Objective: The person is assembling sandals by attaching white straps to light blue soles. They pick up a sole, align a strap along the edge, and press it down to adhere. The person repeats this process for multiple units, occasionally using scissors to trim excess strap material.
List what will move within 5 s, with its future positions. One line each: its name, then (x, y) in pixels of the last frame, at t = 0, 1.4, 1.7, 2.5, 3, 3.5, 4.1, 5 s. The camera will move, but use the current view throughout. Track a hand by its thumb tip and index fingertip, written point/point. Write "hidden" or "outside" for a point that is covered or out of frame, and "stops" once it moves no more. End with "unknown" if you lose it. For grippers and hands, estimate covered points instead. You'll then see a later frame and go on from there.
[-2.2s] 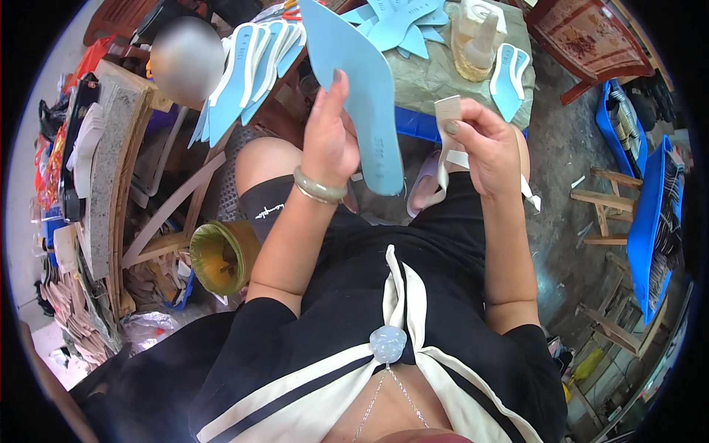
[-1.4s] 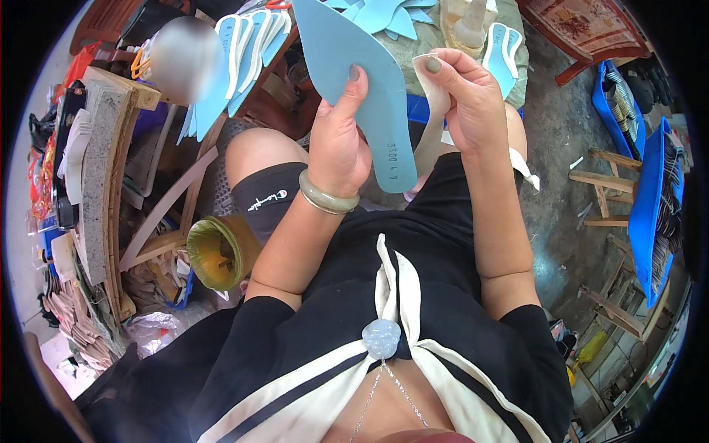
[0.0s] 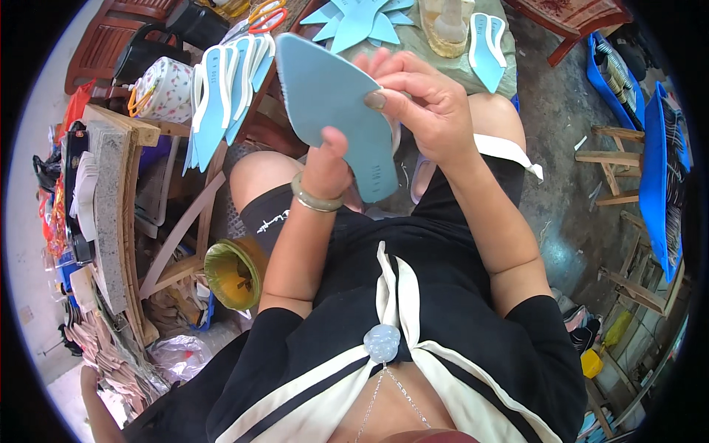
light blue pointed sole: (346, 116) (295, 123) (320, 118) (296, 101) (243, 132) (241, 138) (363, 154) (368, 164)
white edging strap: (394, 131) (350, 126) (359, 132) (369, 130) (346, 142) (336, 150) (371, 143) (364, 92)
left hand: (333, 125)/(356, 57) (254, 111)/(268, 59) (287, 102)/(311, 57) (341, 107)/(359, 94) (269, 122)/(292, 91) (249, 136)/(296, 113) (358, 179)/(354, 163) (383, 123)/(389, 105)
right hand: (375, 101)/(371, 96) (364, 135)/(355, 132) (364, 149)/(365, 135) (360, 89)/(345, 80) (373, 142)/(364, 133) (355, 165)/(352, 146) (372, 155)/(364, 138) (405, 87)/(396, 67)

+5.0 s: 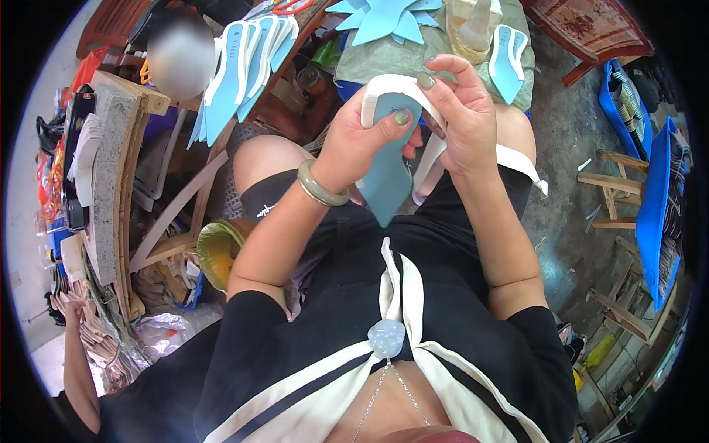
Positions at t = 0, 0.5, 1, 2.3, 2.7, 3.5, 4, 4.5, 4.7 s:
light blue pointed sole: (388, 155) (368, 135) (370, 153) (361, 136) (358, 141) (375, 134) (379, 122) (350, 152) (349, 161)
white edging strap: (393, 83) (322, 62) (328, 75) (305, 49) (302, 49) (382, 84) (398, 86) (394, 70) (397, 102)
left hand: (409, 116)/(414, 99) (331, 79)/(359, 64) (370, 109)/(382, 101) (354, 109)/(372, 99) (350, 109)/(365, 97) (387, 98)/(388, 102) (403, 129)/(392, 105) (401, 114)/(397, 119) (412, 139)/(403, 145)
right hand: (435, 84)/(428, 63) (391, 119)/(389, 102) (375, 142)/(375, 121) (418, 123)/(407, 125) (412, 128)/(401, 129) (395, 135)/(388, 150) (396, 154)/(379, 167) (439, 90)/(412, 94) (418, 96)/(411, 92)

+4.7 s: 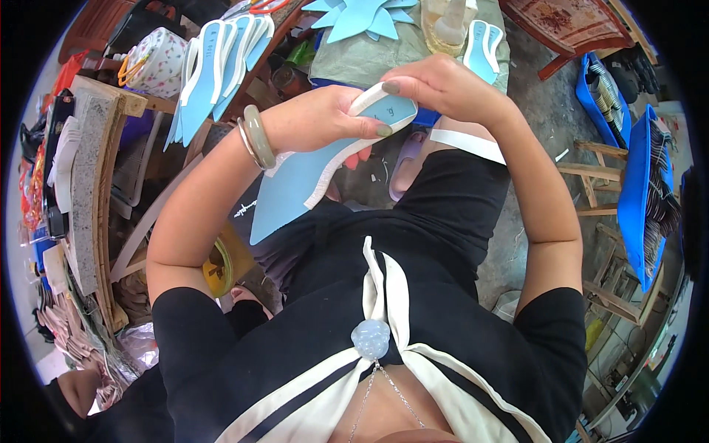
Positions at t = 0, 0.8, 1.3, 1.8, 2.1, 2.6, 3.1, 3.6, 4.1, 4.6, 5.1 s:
light blue pointed sole: (323, 155) (353, 141) (360, 108) (370, 104) (378, 90) (392, 135) (410, 119) (400, 91) (495, 51) (486, 56) (486, 56)
white edging strap: (371, 94) (377, 67) (385, 80) (391, 119) (394, 60) (408, 54) (426, 34) (411, 13) (502, 17) (475, 32) (475, 32)
white edging strap: (471, 144) (471, 144) (471, 144) (471, 144) (471, 144) (471, 144) (471, 144) (471, 144) (471, 144) (469, 128) (358, 77)
left hand: (387, 130)/(378, 137) (379, 88)/(378, 89) (369, 121)/(355, 93) (370, 110)/(368, 85) (390, 97)/(368, 77) (393, 73)/(395, 78) (379, 111)/(399, 118) (385, 109)/(400, 97) (372, 139)/(381, 134) (432, 155)/(441, 173) (292, 46)/(305, 36)
right hand: (392, 87)/(385, 85) (394, 88)/(380, 62) (374, 131)/(373, 82) (398, 86)/(382, 80) (411, 76)/(402, 58) (415, 60)/(404, 51) (429, 65)/(420, 49) (412, 171)/(388, 167) (497, 69)/(491, 69) (474, 154)/(476, 142) (423, 140)/(409, 147)

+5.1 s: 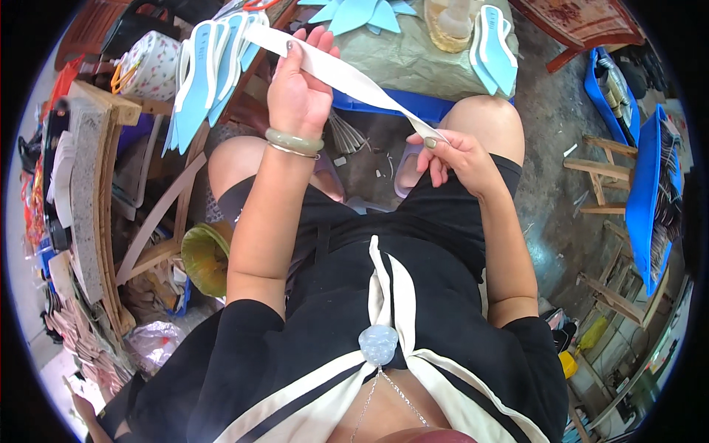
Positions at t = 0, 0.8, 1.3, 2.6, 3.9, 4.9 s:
white edging strap: (352, 82) (337, 112) (310, 102) (320, 138) (229, 189) (403, 60)
light blue pointed sole: (354, 12) (354, 12) (354, 12) (354, 12) (354, 12) outside
left hand: (285, 45)/(299, 33) (325, 65)/(339, 63) (309, 59)/(322, 54) (323, 113)/(330, 112) (184, 226)/(187, 213) (345, 51)/(339, 19)
right hand: (427, 141)/(413, 148) (369, 143)/(361, 120) (374, 151)/(367, 106) (360, 124)/(342, 113) (364, 46)/(360, 33) (392, 39)/(389, 34)

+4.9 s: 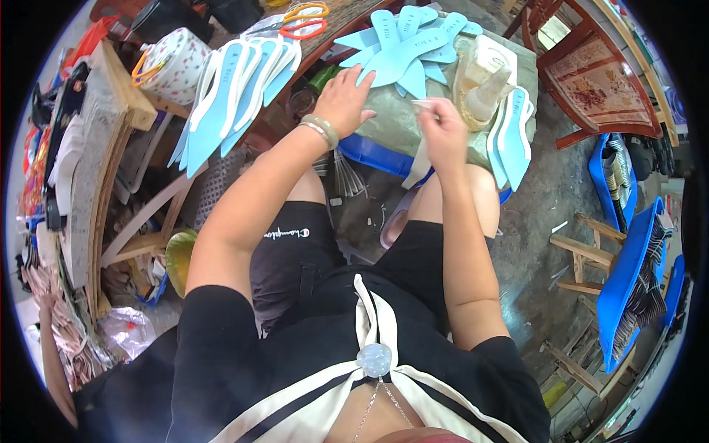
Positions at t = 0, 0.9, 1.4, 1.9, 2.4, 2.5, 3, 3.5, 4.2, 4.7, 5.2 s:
white edging strap: (421, 164) (415, 123) (360, 192) (362, 216) (371, 208) (374, 213) (377, 212) (364, 257) (342, 174) (342, 238) (345, 244)
light blue pointed sole: (399, 58) (381, 3) (325, 221) (249, 306) (262, 341) (268, 347) (278, 379) (270, 411) (255, 369) (230, 382) (274, 354)
left hand: (368, 108)/(371, 74) (338, 19)/(353, 19) (326, 121)/(337, 99) (277, 140)/(302, 120) (294, 163)/(314, 142) (296, 165)/(316, 143) (299, 177)/(320, 154) (301, 209)/(315, 178) (234, 179)/(283, 108) (212, 193)/(270, 132) (262, 178)/(324, 127)
right hand: (417, 113)/(415, 106) (409, 87)/(410, 80) (384, 157)/(371, 147) (378, 158)/(371, 138) (370, 160)/(364, 145) (371, 162)/(364, 147) (383, 176)/(375, 164) (361, 215)/(359, 205) (365, 185)/(356, 163) (339, 212)/(328, 196) (331, 226)/(337, 206)

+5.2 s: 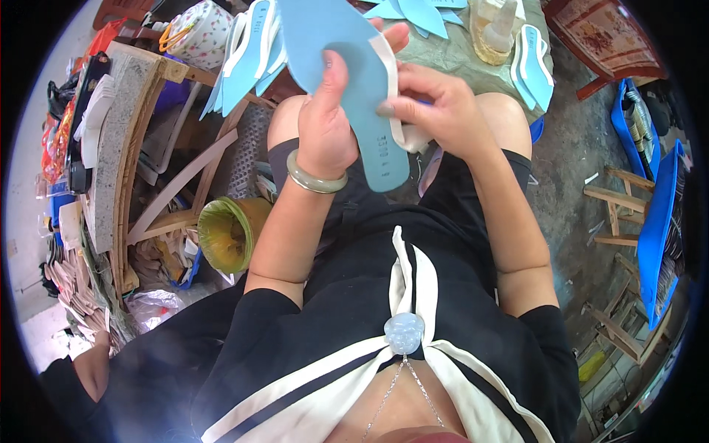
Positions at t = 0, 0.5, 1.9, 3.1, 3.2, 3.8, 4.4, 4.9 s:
white edging strap: (399, 127) (378, 142) (373, 119) (424, 92) (423, 90) (353, 38) (338, 52) (314, 51)
light blue pointed sole: (360, 83) (360, 91) (268, 100) (370, 155) (371, 155) (380, 125) (382, 143) (365, 132)
left hand: (318, 49)/(368, 20) (321, 56)/(396, 58) (266, 89)/(310, 67) (414, 135)/(417, 109) (416, 130)/(420, 104) (358, 63)/(379, 47) (365, 84)/(378, 66) (349, 77)/(361, 79)
right hand: (382, 113)/(384, 100) (375, 59)/(383, 84) (392, 134)/(385, 119) (467, 81)/(459, 59) (466, 79)/(459, 58) (420, 75)/(415, 63) (380, 119)/(380, 98) (395, 132)/(394, 119)

